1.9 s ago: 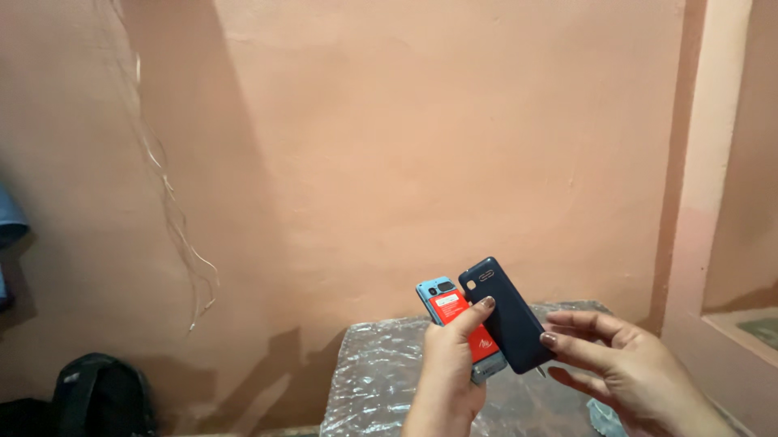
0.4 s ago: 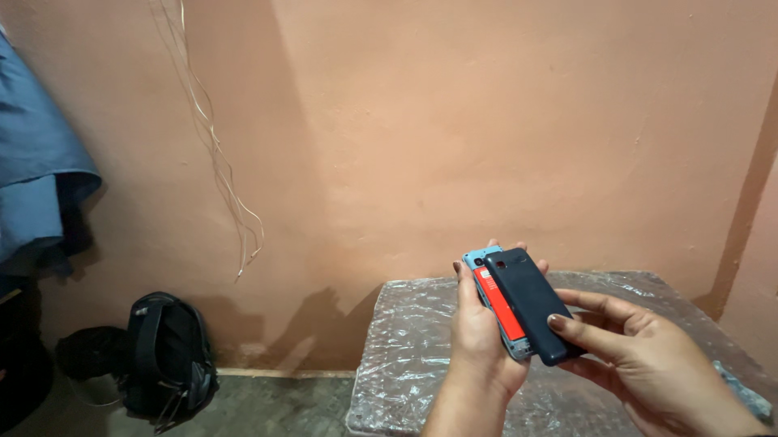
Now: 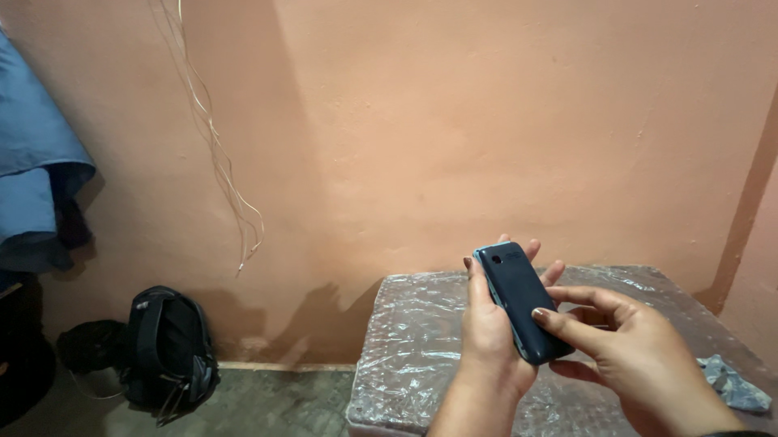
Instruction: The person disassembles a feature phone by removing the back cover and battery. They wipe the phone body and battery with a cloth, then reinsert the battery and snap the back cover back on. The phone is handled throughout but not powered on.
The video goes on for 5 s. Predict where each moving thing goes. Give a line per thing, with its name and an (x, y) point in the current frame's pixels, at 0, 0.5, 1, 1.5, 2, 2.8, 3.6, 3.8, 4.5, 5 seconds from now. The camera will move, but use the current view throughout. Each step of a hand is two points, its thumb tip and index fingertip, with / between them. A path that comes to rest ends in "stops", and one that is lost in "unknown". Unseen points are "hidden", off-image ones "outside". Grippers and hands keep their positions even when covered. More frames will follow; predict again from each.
blue keypad phone: (514, 303) (525, 306) (529, 313) (527, 312) (530, 305) (526, 299) (522, 298) (523, 300) (531, 298) (536, 304)
left hand: (464, 260)/(506, 236) (472, 263)/(512, 238) (470, 266)/(517, 243) (492, 264)/(516, 246) (503, 261)/(518, 257) (490, 259)/(507, 248) (474, 258)/(501, 256) (484, 258)/(495, 260) (487, 254)/(497, 257) (515, 269)/(506, 264)
right hand: (549, 313)/(551, 305) (544, 311)/(556, 310) (552, 308)/(549, 312) (555, 324)/(543, 338) (561, 320)/(553, 320) (554, 315)/(547, 319) (548, 320)/(548, 314) (553, 324)/(548, 325) (552, 328)/(563, 313) (557, 325)/(553, 316)

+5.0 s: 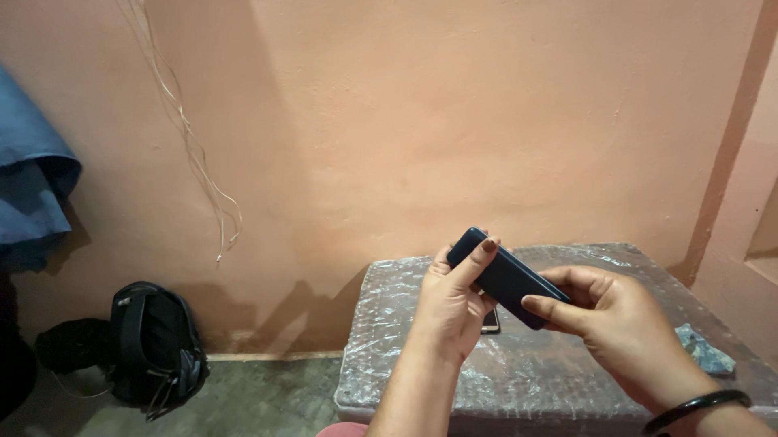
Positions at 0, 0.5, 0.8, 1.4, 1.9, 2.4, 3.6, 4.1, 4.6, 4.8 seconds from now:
blue keypad phone: (509, 278) (513, 276) (517, 278) (538, 284) (557, 306) (561, 312) (570, 324) (569, 322) (548, 306) (555, 321)
dark phone back cover: (508, 279) (513, 275) (517, 276) (538, 283) (557, 307) (561, 312) (571, 328) (569, 325) hidden hidden
left hand: (487, 244)/(480, 241) (483, 244)/(483, 241) (481, 240)/(495, 239) (514, 249)/(534, 274) (534, 258)/(535, 302) (531, 271)/(527, 308) (559, 273)/(542, 316) (559, 273)/(539, 316) (573, 279)/(571, 296) (547, 279)/(586, 302)
right hand: (530, 297)/(527, 289) (538, 285)/(531, 295) (535, 283)/(527, 287) (550, 287)/(541, 292) (561, 230)/(558, 277) (602, 254)/(584, 290) (568, 270)/(566, 305) (572, 272)/(575, 311) (630, 248)/(578, 271) (619, 277)/(596, 293)

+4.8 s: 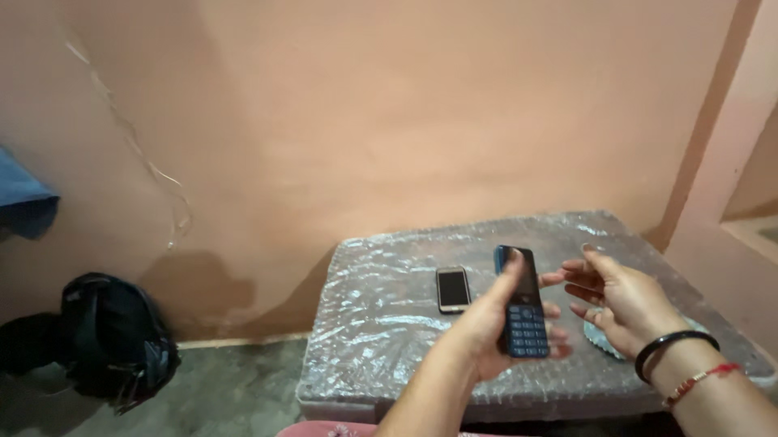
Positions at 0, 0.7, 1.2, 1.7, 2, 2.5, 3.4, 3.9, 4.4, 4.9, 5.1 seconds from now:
blue keypad phone: (521, 302) (537, 327) (542, 314) (553, 314) (570, 328) (561, 316) (524, 328) (505, 339) (492, 312) (494, 267) (496, 258)
dark phone back cover: hidden hidden hidden hidden hidden hidden (523, 330) (505, 338) hidden hidden hidden
blue patterned cloth: (604, 339) (621, 317) (609, 276) (577, 269) (588, 251) (566, 238) (504, 252) (542, 299) (692, 343) stops
left hand: (511, 258)/(556, 279) (518, 285)/(544, 294) (524, 294)/(541, 293) (518, 273)/(561, 279) (528, 278)/(581, 293) (544, 269)/(563, 271) (505, 271)/(537, 264) (492, 306)/(522, 307) (483, 289)/(457, 265) (466, 267)/(486, 249) (467, 256)/(486, 238)
right hand: (592, 249)/(568, 267) (605, 344)/(611, 334) (607, 289)/(618, 285) (562, 287)/(570, 290) (570, 270)/(586, 265) (561, 248)/(580, 244) (523, 230)/(550, 243) (544, 268)/(557, 279) (533, 306)/(517, 318) (524, 276)/(489, 279) (532, 272)/(495, 274)

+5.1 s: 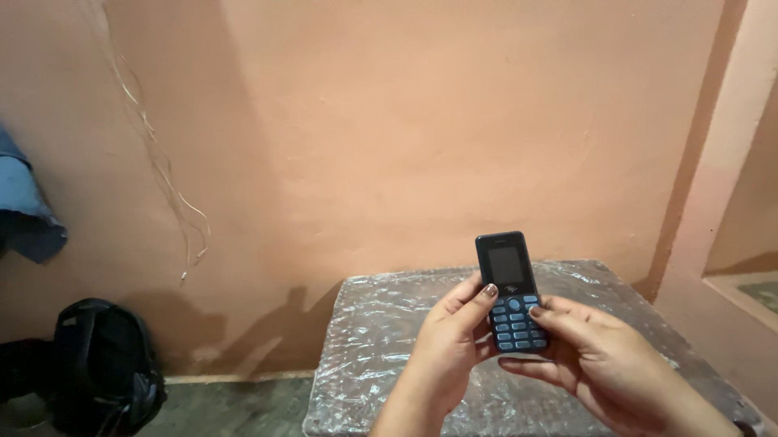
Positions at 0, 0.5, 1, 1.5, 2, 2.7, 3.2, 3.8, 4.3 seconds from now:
left hand: (489, 289)/(503, 275) (491, 287)/(507, 272) (506, 309)/(516, 282) (507, 311)/(519, 280) (507, 312)/(516, 280) stops

